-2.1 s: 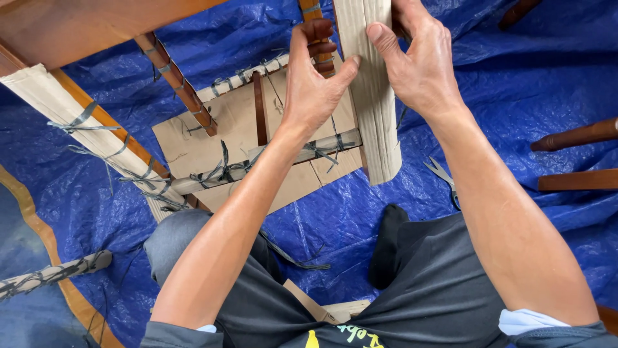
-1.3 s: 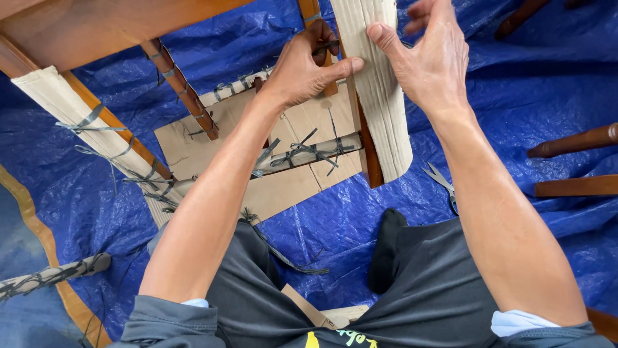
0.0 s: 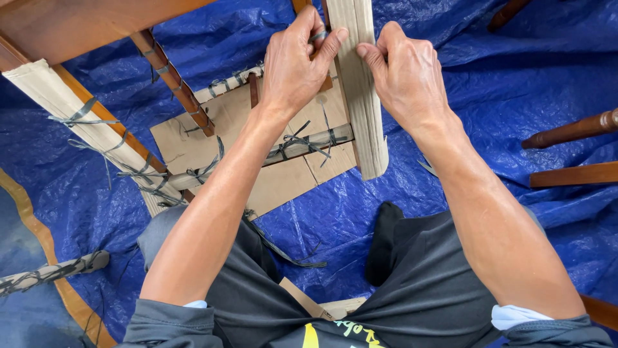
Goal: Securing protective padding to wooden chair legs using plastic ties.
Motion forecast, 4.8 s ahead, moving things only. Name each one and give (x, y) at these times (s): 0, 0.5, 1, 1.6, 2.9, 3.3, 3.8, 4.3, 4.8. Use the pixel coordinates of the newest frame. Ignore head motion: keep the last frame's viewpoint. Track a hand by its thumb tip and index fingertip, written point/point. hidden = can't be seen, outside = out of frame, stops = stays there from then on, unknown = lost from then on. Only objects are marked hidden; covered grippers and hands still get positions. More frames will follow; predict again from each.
folded cardboard padding strip: (360, 87) (361, 89) (357, 102) stops
gray plastic tie: (318, 37) (351, 50) (339, 41) (333, 61) (349, 75) (352, 64) (357, 43) (354, 43) (345, 48)
left hand: (345, 31)/(313, 43) (349, 34)/(329, 43) (335, 46)/(325, 43) (350, 52)/(335, 58) (331, 46)/(328, 69) (333, 52)/(337, 58) (308, 35)/(317, 34) (353, 52)/(354, 43) (311, 36)/(311, 38)
right hand: (361, 43)/(384, 56) (366, 57)/(372, 60) (352, 52)/(352, 44) (342, 61)/(343, 52) (341, 64)/(343, 60) (342, 61)/(350, 58) (374, 40)/(386, 51) (357, 33)/(364, 34) (355, 40)/(357, 44)

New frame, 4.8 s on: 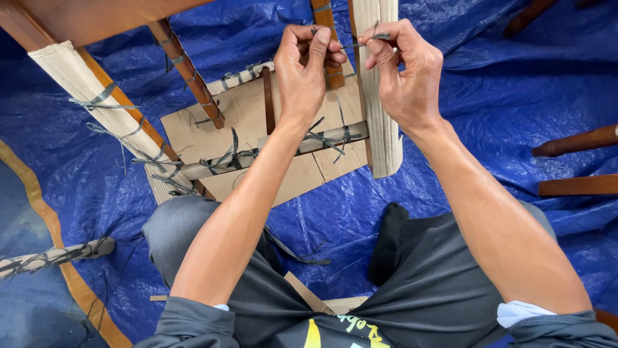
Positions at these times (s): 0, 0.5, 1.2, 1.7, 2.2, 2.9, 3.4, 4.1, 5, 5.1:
gray plastic tie: (359, 43) (370, 44) (346, 54) (365, 37) (350, 60) (365, 53) (364, 56) (356, 49) hidden hidden
left hand: (326, 30)/(325, 33) (363, 51)/(359, 46) (346, 58)/(352, 43) (343, 64)/(340, 58) (348, 64)/(351, 49) (358, 53)/(349, 49) (352, 46)/(357, 35) (346, 44)/(342, 38) (340, 64)/(333, 59) (334, 101)/(329, 95)
right hand: (370, 36)/(372, 40) (364, 43)/(368, 40) (363, 49)/(361, 50) (365, 46)/(367, 49) (358, 54)/(362, 56) (366, 53)/(365, 44) (362, 46)/(373, 46) (370, 46)/(382, 53) unknown

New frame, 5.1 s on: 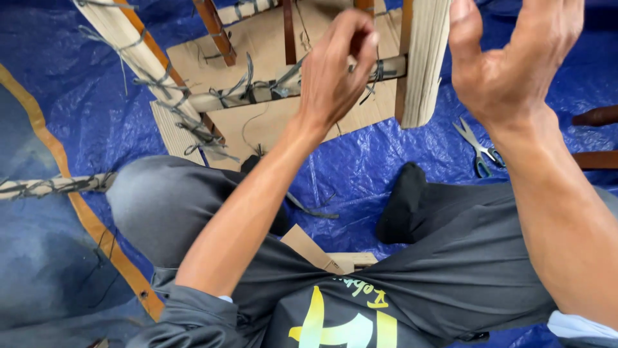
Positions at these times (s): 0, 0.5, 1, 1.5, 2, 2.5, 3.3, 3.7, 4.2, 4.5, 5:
gray plastic tie: (303, 210) (285, 200) (340, 177) (380, 121) outside (388, 66) (391, 79) (467, 33) (482, 7) (478, 1) outside
left hand: (369, 38)/(364, 32) (312, 195)/(299, 192) (345, 180)/(346, 175) (334, 112)/(343, 118) outside (338, 72)/(346, 64) (356, 80)/(365, 71) (389, 52)/(391, 46) (387, 18)/outside (403, 27)/(405, 31) (397, 18)/(394, 25)
right hand: (473, 24)/(494, 1) (433, 97)/(428, 98) (412, 98)/(416, 100) (394, 132)/(378, 130) (402, 137)/(405, 155) (424, 85)/(433, 54) (393, 116)/(398, 95) (492, 41)/(483, 62) (472, 23)/(467, 23) (442, 20)/(435, 12) (474, 24)/(476, 27)

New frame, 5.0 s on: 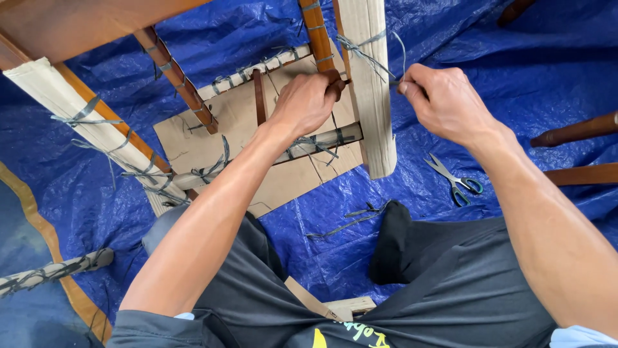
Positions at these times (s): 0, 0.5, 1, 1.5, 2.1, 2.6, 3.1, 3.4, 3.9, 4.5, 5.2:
gray plastic tie: (394, 83) (338, 102) (359, 112) (354, 102) (366, 112) (376, 119) (364, 125) (359, 114) (370, 107) stops
left hand: (336, 86)/(336, 90) (334, 118)/(323, 123) (348, 133)/(345, 130) (360, 139)/(353, 134) (376, 128)/(369, 127) (351, 112)/(358, 109) (357, 98)/(354, 124) (359, 101)/(361, 119) (360, 113)/(361, 107) (359, 115)/(351, 112) (355, 107)/(358, 120)
right hand: (401, 86)/(405, 88) (388, 106)/(394, 103) (372, 117)/(376, 110) (370, 111)/(368, 99) (371, 128)/(359, 114) (368, 119)/(364, 111) (373, 120)/(368, 116) (372, 119)/(370, 113) (371, 110)/(376, 105) (369, 108)/(375, 105) (367, 112)/(370, 107)

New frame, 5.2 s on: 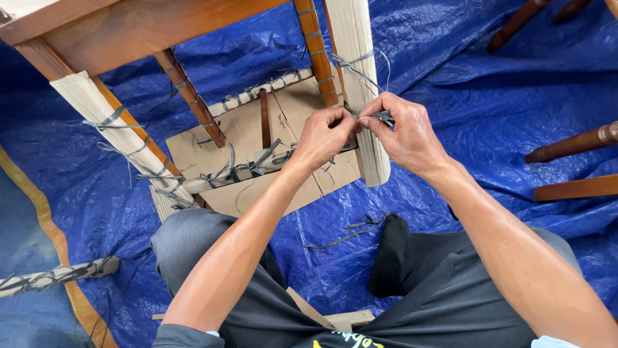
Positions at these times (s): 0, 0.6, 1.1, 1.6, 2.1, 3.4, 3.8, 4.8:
gray plastic tie: (367, 117) (357, 101) (359, 101) (360, 102) (358, 96) (355, 106) (345, 103) (338, 101)
left hand: (354, 117)/(356, 129) (335, 98)/(339, 99) (325, 98)/(331, 100) (328, 102)/(339, 105) (323, 93)/(328, 97) (355, 114)/(355, 102) (347, 104)/(346, 99) (350, 113)/(343, 111)
right hand: (365, 119)/(368, 115) (373, 105)/(380, 104) (391, 98)/(395, 104) (394, 94)/(394, 101) (390, 80)/(391, 87) (357, 103)/(368, 105) (361, 106)/(359, 100) (355, 99)/(357, 96)

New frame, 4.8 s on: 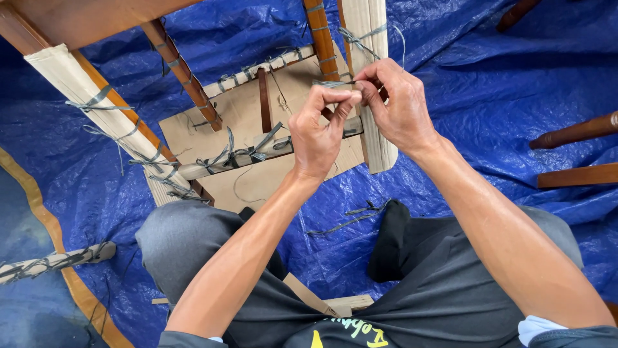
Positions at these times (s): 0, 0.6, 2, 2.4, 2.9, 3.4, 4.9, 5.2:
gray plastic tie: (343, 84) (357, 82) (371, 88) (373, 90) (364, 85) (381, 79) stops
gray plastic tie: (340, 225) (340, 225) (340, 225) (340, 225) (340, 225) (340, 225) (403, 142) (495, 83)
left hand: (356, 97)/(348, 96) (347, 83)/(355, 73) (351, 84)/(357, 69) (351, 87)/(358, 76) (344, 85)/(342, 81) (354, 120)/(349, 114) (377, 147)/(384, 142) (343, 95)/(346, 89)
right hand: (361, 82)/(363, 78) (359, 86)/(365, 83) (365, 86)/(371, 80) (364, 88)/(372, 83) (371, 88)/(378, 86) (409, 97)/(419, 91) (427, 133)/(422, 153) (488, 78)/(480, 89)

